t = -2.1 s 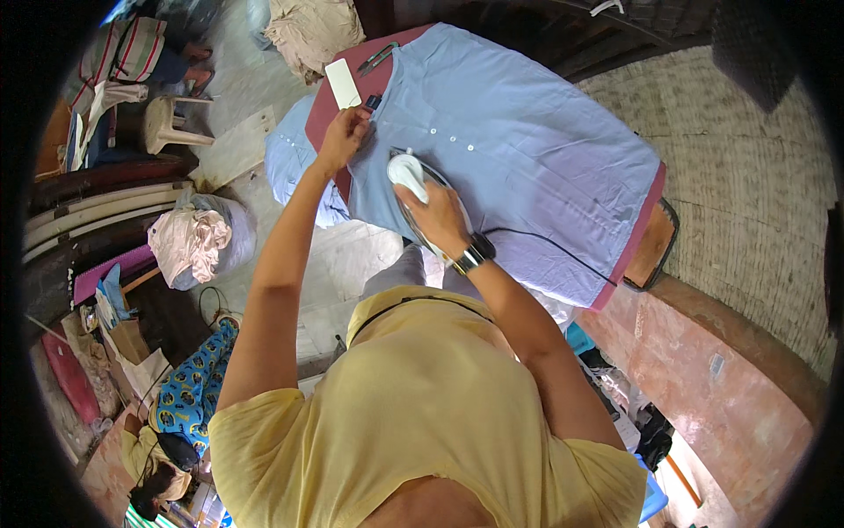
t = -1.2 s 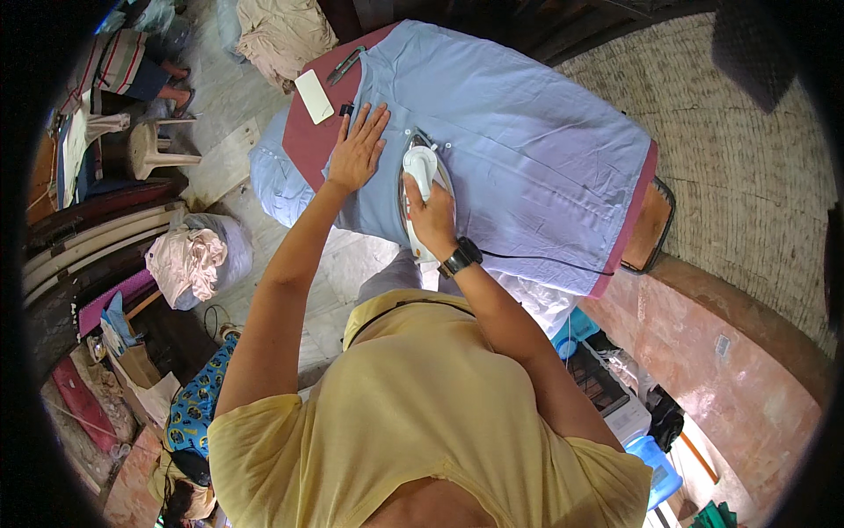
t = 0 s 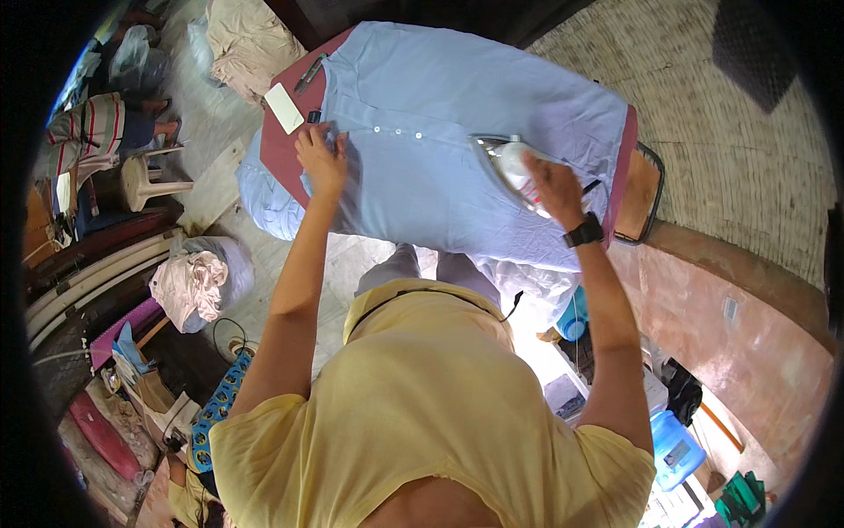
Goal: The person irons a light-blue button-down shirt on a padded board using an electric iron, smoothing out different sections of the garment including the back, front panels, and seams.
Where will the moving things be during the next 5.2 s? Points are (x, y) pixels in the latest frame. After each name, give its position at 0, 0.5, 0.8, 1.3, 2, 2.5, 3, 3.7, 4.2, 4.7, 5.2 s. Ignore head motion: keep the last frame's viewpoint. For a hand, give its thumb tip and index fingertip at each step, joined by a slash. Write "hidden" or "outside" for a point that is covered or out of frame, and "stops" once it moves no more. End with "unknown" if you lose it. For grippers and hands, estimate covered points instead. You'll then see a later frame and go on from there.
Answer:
white electric iron: (522, 176) (549, 177) (542, 179) (500, 163) (483, 163) (515, 168) (632, 230) (642, 206) stops
light-blue button shirt: (462, 143) (454, 144) (458, 143) (457, 135) (458, 132) (466, 135) (481, 150) (502, 138) (488, 151) (468, 153) (475, 141)
left hand: (345, 135)/(330, 124) (335, 121)/(321, 121) (344, 107)/(326, 111) (340, 111)/(325, 115) (339, 110)/(325, 112) (342, 109)/(324, 107) (540, 182)/(556, 174) (588, 191)/(598, 191) (414, 55)/(410, 41) (344, 50)/(336, 55) (369, 14)/(366, 10)
right hand: (524, 156)/(530, 179) (560, 163)/(563, 179) (537, 183)/(550, 178) (480, 171)/(503, 163) (449, 174)/(477, 163) (489, 177)/(510, 165) (645, 201)/(642, 219) (649, 187)/(658, 201) (598, 146)/(613, 147) (599, 119)/(602, 123) (622, 79)/(621, 84)

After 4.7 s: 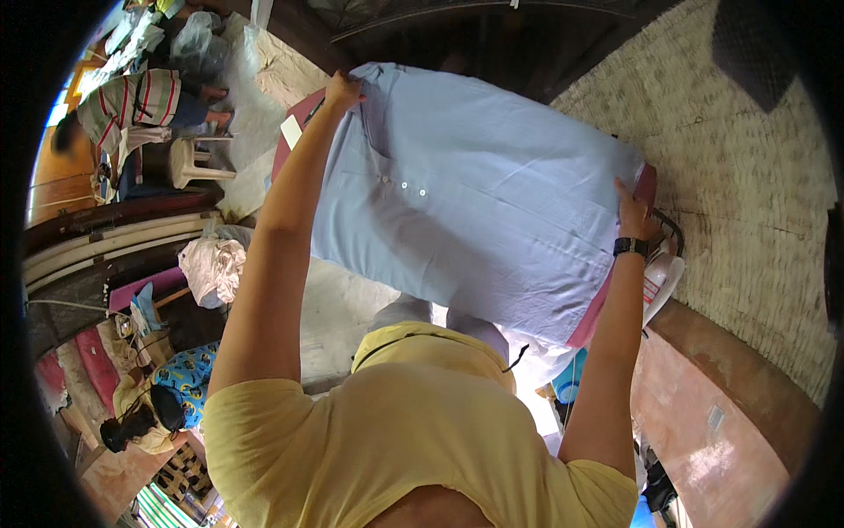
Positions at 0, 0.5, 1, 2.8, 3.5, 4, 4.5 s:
white electric iron: (661, 284) (661, 284) (661, 284) (661, 284) (661, 284) (626, 286) (576, 321)
light-blue button shirt: (475, 201) (483, 190) (480, 193) (494, 209) (505, 203) (490, 200) (484, 198)
left hand: (370, 81)/(363, 84) (390, 49)/(389, 44) (342, 146)/(334, 139) (498, 335)/(530, 321) (527, 313)/(549, 300) (511, 270)/(531, 258) unknown
right hand: (621, 182)/(626, 188) (654, 138)/(656, 145) (600, 241)/(619, 248) (559, 334)/(566, 339) (614, 276)/(639, 283) (634, 259)/(646, 273) (584, 300)/(590, 318)

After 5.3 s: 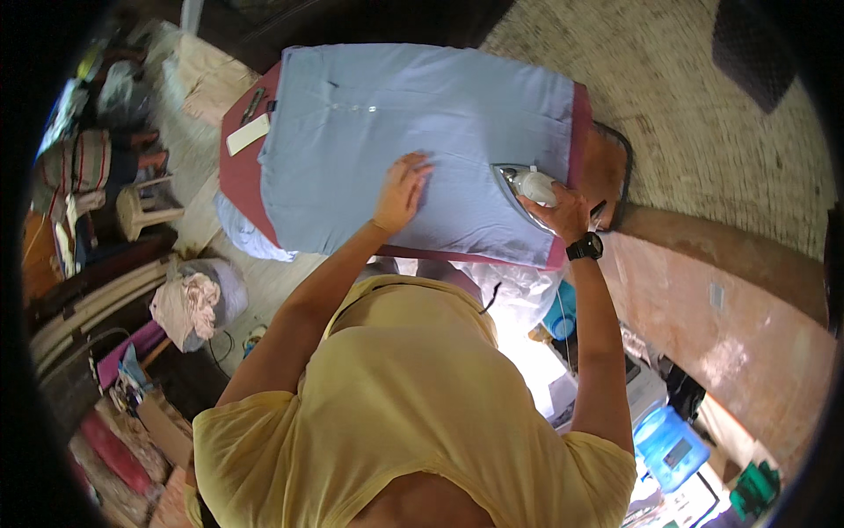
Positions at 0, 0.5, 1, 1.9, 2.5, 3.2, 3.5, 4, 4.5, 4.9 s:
white electric iron: (541, 197) (449, 168) (350, 159) (316, 158) (337, 160) (305, 138) (300, 135) (299, 144) (281, 153) (278, 156)
light-blue button shirt: (411, 145) (396, 149) (387, 153) (376, 147) (389, 145) (366, 157) (367, 156) (368, 157) (369, 161) (357, 162)
left hand: (417, 179)/(422, 165) (274, 161)/(262, 163) (272, 161)/(271, 145) (266, 140)/(263, 127) (296, 120)/(293, 109) (272, 163)/(268, 147) (270, 155)/(261, 150) (269, 154)/(263, 161) (273, 193)/(273, 203) (268, 182)/(264, 190)
right hand: (524, 195)/(544, 185) (433, 171)/(458, 152) (332, 175)/(359, 150) (290, 157)/(328, 142) (313, 146)/(351, 142) (281, 139)/(317, 123) (279, 138)/(315, 123) (279, 157)/(309, 135) (264, 166)/(289, 140) (264, 166)/(290, 138)

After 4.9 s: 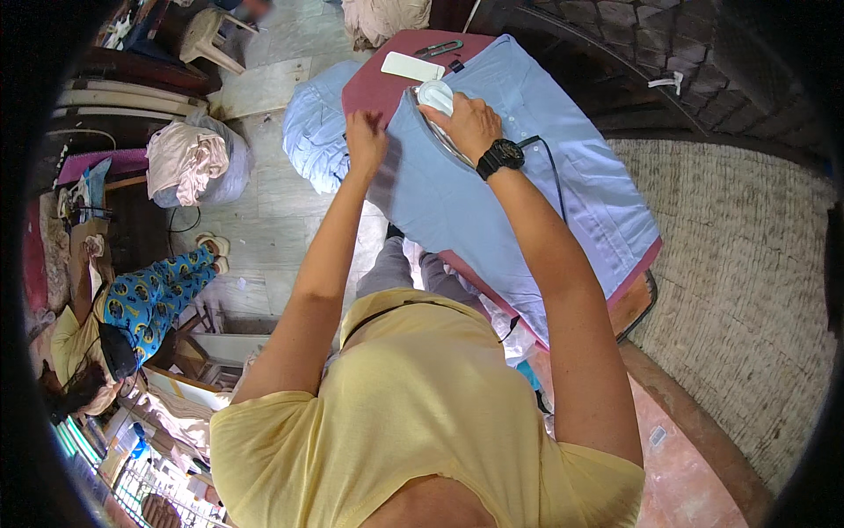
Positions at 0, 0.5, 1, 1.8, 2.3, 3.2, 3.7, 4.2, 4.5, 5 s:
white electric iron: (446, 116) (437, 121) (429, 123) (410, 138) (418, 126) (479, 175) (566, 295) (547, 312) (529, 297) (518, 291)
light-blue button shirt: (504, 182) (500, 180) (504, 185) (506, 183) (505, 181) (527, 197) (528, 209) stops
left hand: (391, 120)/(379, 122) (386, 94)/(381, 98) (377, 144)/(348, 142) (365, 152)/(363, 143) (367, 150)/(361, 141) (377, 136)/(349, 121) (395, 136)/(376, 129) (393, 141)/(379, 132) (440, 250)/(450, 237) (434, 233)/(445, 229)
right hand: (424, 112)/(458, 109) (419, 123)/(453, 118) (406, 125)/(441, 114) (378, 143)/(407, 128) (388, 127)/(422, 121) (453, 164)/(474, 169) (569, 286)/(566, 293) (548, 308)/(547, 318) (526, 294)/(530, 304) (497, 284)/(508, 287)

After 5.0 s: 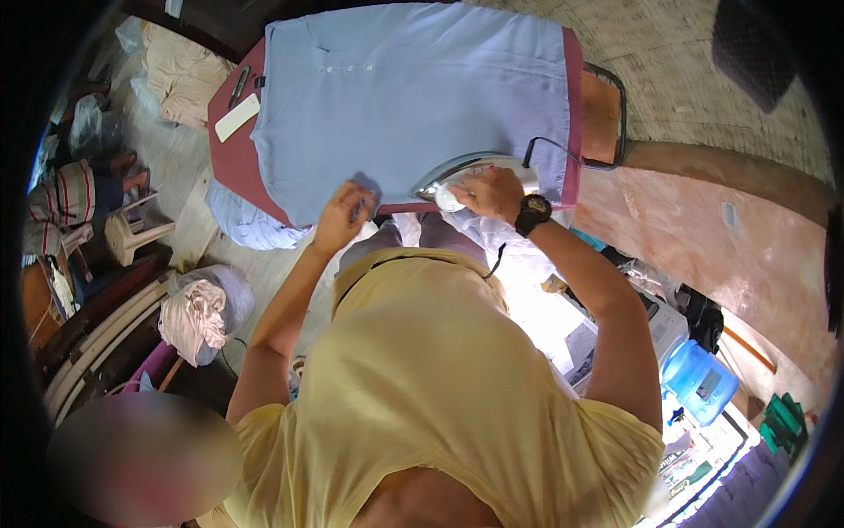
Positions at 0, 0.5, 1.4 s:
white electric iron: (471, 182) (506, 179) (525, 150)
left hand: (362, 203)/(367, 191) (427, 147)/(443, 128) unknown
right hand: (444, 193)/(462, 187) (482, 200)/(500, 181) (524, 124)/(533, 141)

